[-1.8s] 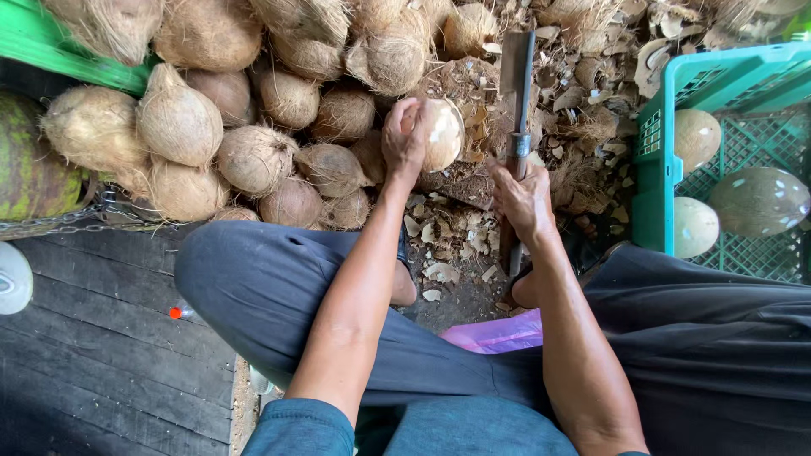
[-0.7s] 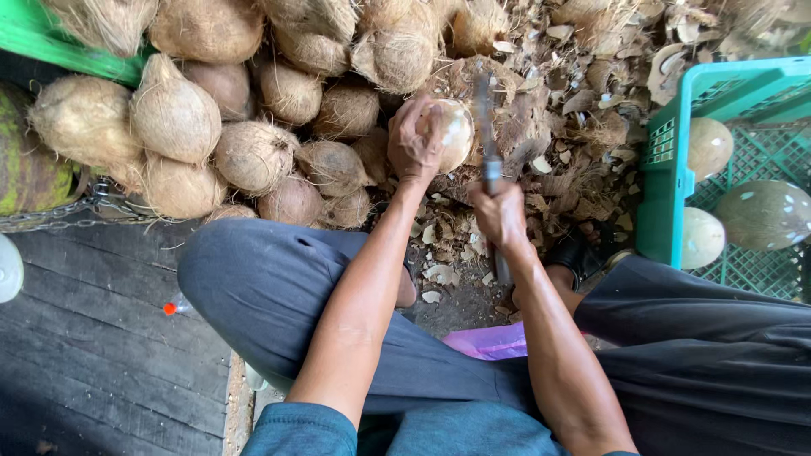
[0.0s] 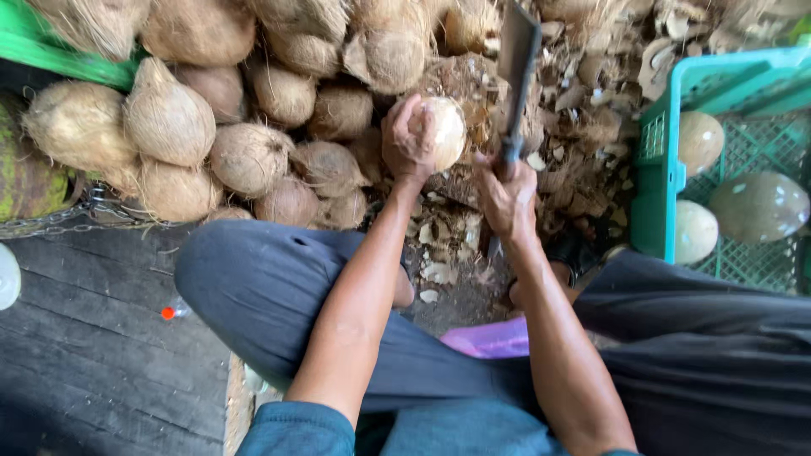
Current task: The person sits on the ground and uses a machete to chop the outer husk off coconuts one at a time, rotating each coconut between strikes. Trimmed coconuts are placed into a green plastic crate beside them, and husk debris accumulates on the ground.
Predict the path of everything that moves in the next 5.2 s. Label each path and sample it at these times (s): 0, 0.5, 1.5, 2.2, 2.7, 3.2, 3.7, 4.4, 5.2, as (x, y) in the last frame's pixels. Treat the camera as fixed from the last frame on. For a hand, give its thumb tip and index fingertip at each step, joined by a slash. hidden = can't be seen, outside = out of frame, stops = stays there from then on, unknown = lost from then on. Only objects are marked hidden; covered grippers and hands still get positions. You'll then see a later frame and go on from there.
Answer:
machete with wooden handle: (512, 137) (477, 159) (483, 165) (481, 147) (455, 144) (465, 180) (571, 163) (446, 162) (441, 163)
smooth pale trimmed coconut: (436, 133) (433, 127) (436, 129) (418, 141) (405, 128) (413, 148) (410, 176) (386, 155) (397, 141)
left hand: (431, 102)/(418, 89) (429, 94)/(416, 84) (437, 96)/(421, 87) (411, 108)/(404, 114) (401, 93)/(391, 100) (408, 119)/(402, 117) (408, 153)/(400, 137) (368, 114)/(374, 132) (384, 95)/(386, 124)
right hand: (475, 163)/(485, 193) (472, 174)/(472, 187) (463, 189)/(475, 203) (458, 175)/(467, 194) (436, 164)/(447, 181) (453, 202)/(470, 218) (533, 182)/(533, 191) (429, 188)/(445, 205) (429, 185)/(435, 196)

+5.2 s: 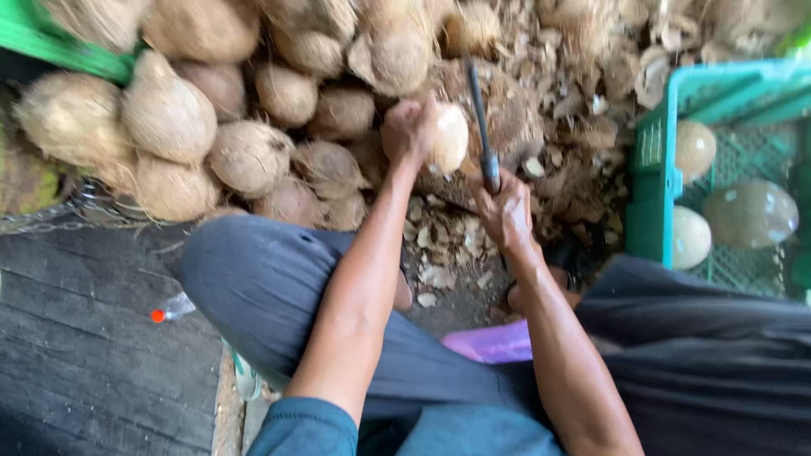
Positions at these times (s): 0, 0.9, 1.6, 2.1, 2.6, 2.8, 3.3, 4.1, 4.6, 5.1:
machete with wooden handle: (489, 160) (502, 118) (493, 162) (484, 162) (503, 160) (541, 159) (546, 148) (528, 127) (519, 131) (499, 141)
smooth pale trimmed coconut: (438, 137) (436, 118) (439, 142) (433, 135) (444, 155) (455, 161) (484, 133) (471, 117) (460, 118) (454, 119)
left hand: (429, 90)/(427, 119) (425, 69)/(424, 97) (440, 101)/(434, 101) (430, 95)/(425, 106) (462, 165)/(437, 126) (473, 148)/(450, 122) (510, 112)/(465, 95) (475, 74)/(452, 94) (465, 79)/(447, 89) (460, 66)/(443, 80)
right hand: (476, 182)/(480, 193) (481, 144)/(490, 163) (482, 176)/(487, 195) (475, 185)/(485, 201) (480, 180)/(487, 190) (511, 179)/(516, 190) (523, 166)/(532, 186) (512, 140)/(517, 159) (501, 158)/(507, 171) (491, 160)/(499, 177)

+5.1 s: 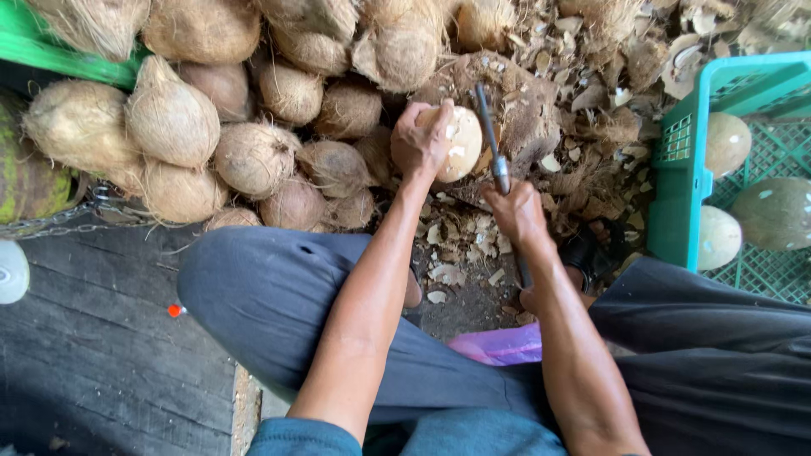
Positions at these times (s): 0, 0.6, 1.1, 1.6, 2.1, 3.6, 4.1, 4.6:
machete with wooden handle: (498, 165) (508, 197) (516, 195) (504, 212) (499, 210) (520, 196) (517, 187) (522, 180)
smooth pale trimmed coconut: (450, 142) (438, 186) (448, 184) (451, 166) (453, 166) (443, 166) (446, 161) (461, 157)
left hand: (454, 87)/(437, 100) (439, 183)/(428, 155) (457, 232)/(435, 145) (464, 212)/(439, 141) (467, 212)/(439, 144) (455, 192)/(429, 144) (455, 161)/(430, 129) (478, 208)/(440, 109)
right hand: (489, 184)/(498, 202) (494, 223)/(514, 240) (498, 221)/(507, 236) (497, 234)/(511, 246) (505, 226)/(517, 239) (503, 225)/(525, 237) (501, 218)/(522, 233) (507, 207)/(519, 224)

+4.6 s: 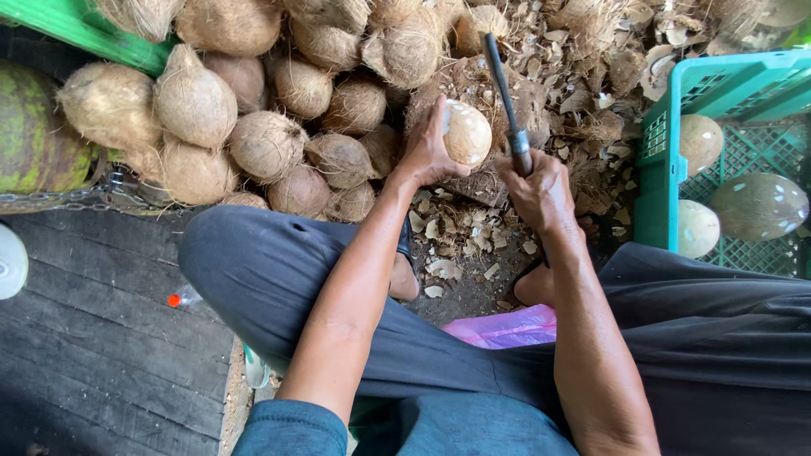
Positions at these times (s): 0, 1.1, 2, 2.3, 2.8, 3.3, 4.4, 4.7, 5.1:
machete with wooden handle: (517, 138) (522, 159) (582, 142) (591, 129) (567, 126) (549, 108) (654, 104) (549, 120) (635, 51)
smooth pale trimmed coconut: (460, 134) (478, 149) (759, 154) outside (804, 141) stops
elongated fibrous brown coconut: (327, 6) (327, 6) (327, 6) (327, 6) (327, 6) outside (450, 106) (444, 112) (458, 116)
left hand: (476, 176)/(442, 82) (499, 193)/(466, 105) outside/(766, 113) outside (592, 45)/(569, 45) outside (479, 138)/(448, 66) (469, 145)/(407, 72) (469, 157)/(434, 68)
right hand: (503, 164)/(515, 183) (511, 185)/(517, 196) (555, 151)/(554, 167) (557, 136)/(561, 153) (531, 146)/(537, 159) (516, 127)/(524, 147) (605, 125)/(616, 140) (522, 152)/(528, 160) (588, 90)/(586, 99)

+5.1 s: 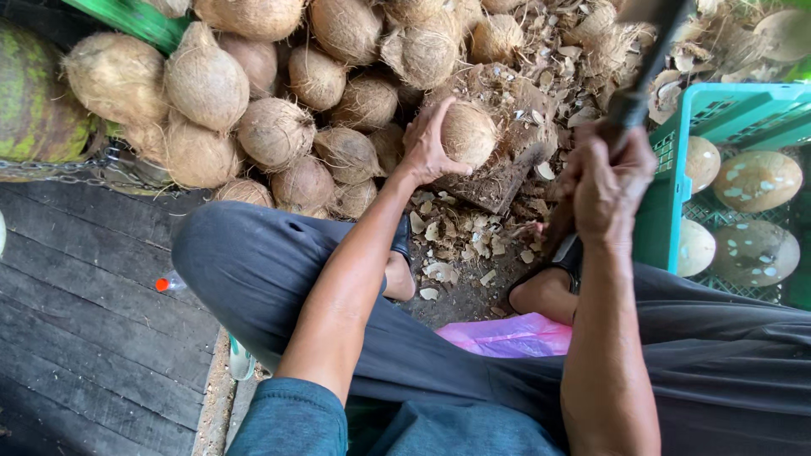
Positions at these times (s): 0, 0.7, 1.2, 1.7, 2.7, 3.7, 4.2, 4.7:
machete with wooden handle: (626, 108) (546, 149) (513, 172) (556, 154) (512, 170) (516, 176) (507, 180) (592, 144)
left hand: (474, 174)/(450, 92) (462, 178)/(443, 92) (468, 170)/(427, 92) (480, 132)/(442, 92) (447, 86)/(438, 110) (451, 102)/(439, 114) (459, 102)/(446, 109) (469, 106)/(455, 112)
right hand: (587, 133)/(585, 140) (516, 174)/(520, 189) (497, 201)/(509, 214) (526, 176)/(533, 184) (496, 188)/(505, 203) (497, 192)/(506, 212) (487, 198)/(492, 212) (538, 160)/(538, 182)

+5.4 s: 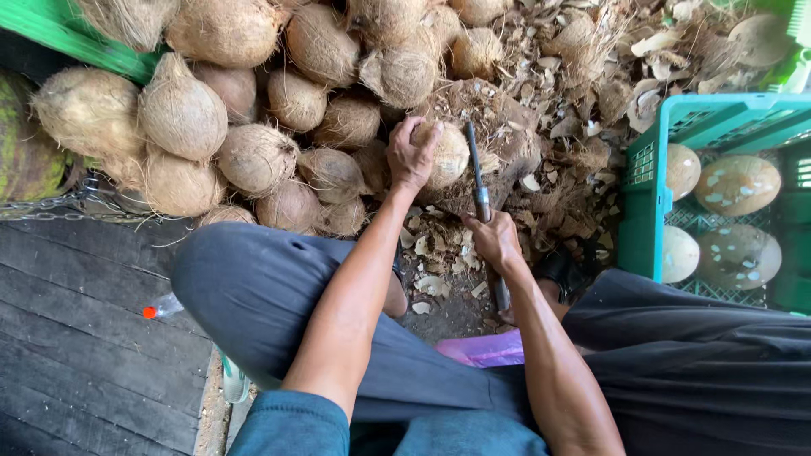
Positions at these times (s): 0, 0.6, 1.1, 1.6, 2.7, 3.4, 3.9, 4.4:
machete with wooden handle: (482, 194) (540, 176) (534, 195) (534, 195) (534, 195) (528, 201) (563, 185) (492, 212)
left hand: (441, 123)/(426, 119) (462, 151)/(445, 127) (467, 160)/(453, 125) (452, 107)/(438, 128) (469, 157)/(430, 109) (433, 128)/(412, 132) (431, 132)/(424, 145) (429, 122)/(435, 145)
right hand: (465, 216)/(474, 229) (524, 189)/(545, 186) (455, 190)/(471, 186) (447, 237)/(443, 236) (487, 208)/(511, 203) (495, 216)/(520, 214) (541, 190)/(553, 185) (481, 223)/(485, 223)

